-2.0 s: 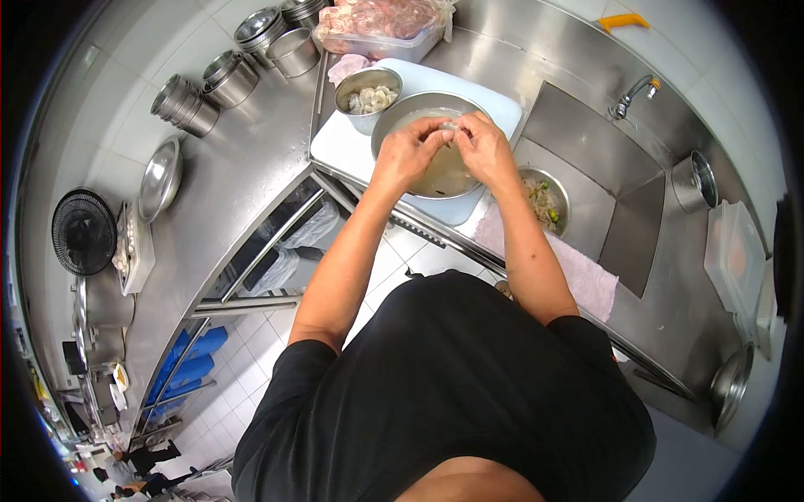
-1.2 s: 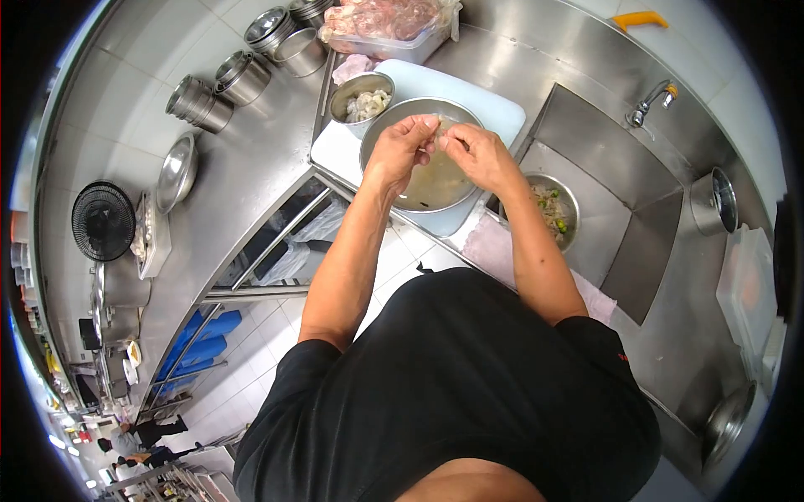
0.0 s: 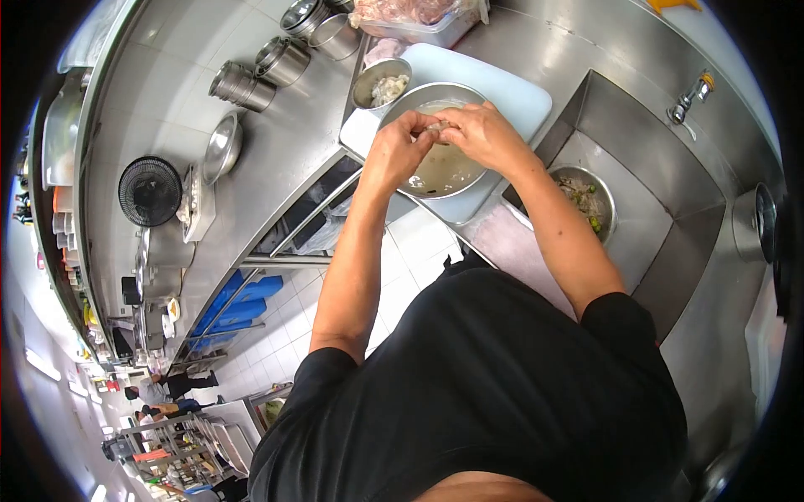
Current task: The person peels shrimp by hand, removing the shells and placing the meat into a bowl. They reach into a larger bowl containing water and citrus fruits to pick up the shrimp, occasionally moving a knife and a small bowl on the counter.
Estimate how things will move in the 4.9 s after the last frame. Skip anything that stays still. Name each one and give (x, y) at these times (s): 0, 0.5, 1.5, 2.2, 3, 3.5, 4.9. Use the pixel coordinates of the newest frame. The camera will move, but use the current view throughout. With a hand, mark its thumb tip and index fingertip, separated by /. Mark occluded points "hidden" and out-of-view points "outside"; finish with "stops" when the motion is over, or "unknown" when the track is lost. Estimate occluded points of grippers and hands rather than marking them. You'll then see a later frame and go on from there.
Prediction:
pale raw shrimp: (436, 128) (422, 129) (438, 145) (450, 125) (380, 86) hidden hidden
left hand: (436, 134)/(430, 127) (426, 135)/(424, 130) (434, 144)/(435, 145) (449, 138)/(446, 126) (388, 93)/(382, 85) (452, 153)/(449, 144) (440, 122)/(441, 126)
right hand: (444, 139)/(438, 120) (512, 130)/(506, 118) (448, 141)/(445, 136) (457, 128)/(460, 123) (536, 133)/(533, 126) (540, 139)/(537, 124) (453, 127)/(439, 105)

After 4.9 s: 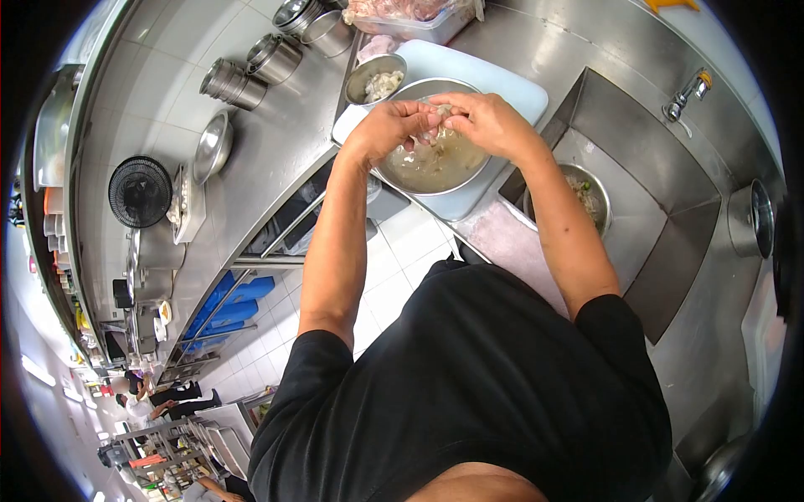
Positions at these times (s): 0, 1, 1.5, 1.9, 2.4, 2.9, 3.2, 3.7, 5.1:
translucent shrimp shell: (441, 115) (581, 107) (535, 112) (521, 114) hidden hidden hidden hidden hidden
pale raw shrimp: hidden hidden hidden hidden hidden (443, 108) (433, 98) (435, 97) (421, 131)
left hand: (438, 117)/(438, 121) (542, 112)/(542, 104) (526, 102)/(533, 107) (504, 110)/(512, 113) (459, 165)/(452, 155) (441, 121)/(440, 121) (434, 114)/(448, 117) (424, 103)/(428, 98) (421, 131)/(423, 131)
right hand: (450, 122)/(436, 99) (588, 89)/(580, 79) (552, 120)/(547, 99) (537, 118)/(534, 101) (581, 130)/(578, 110) (459, 120)/(459, 116) (443, 102)/(433, 94) (444, 102)/(446, 96) (431, 131)/(423, 120)

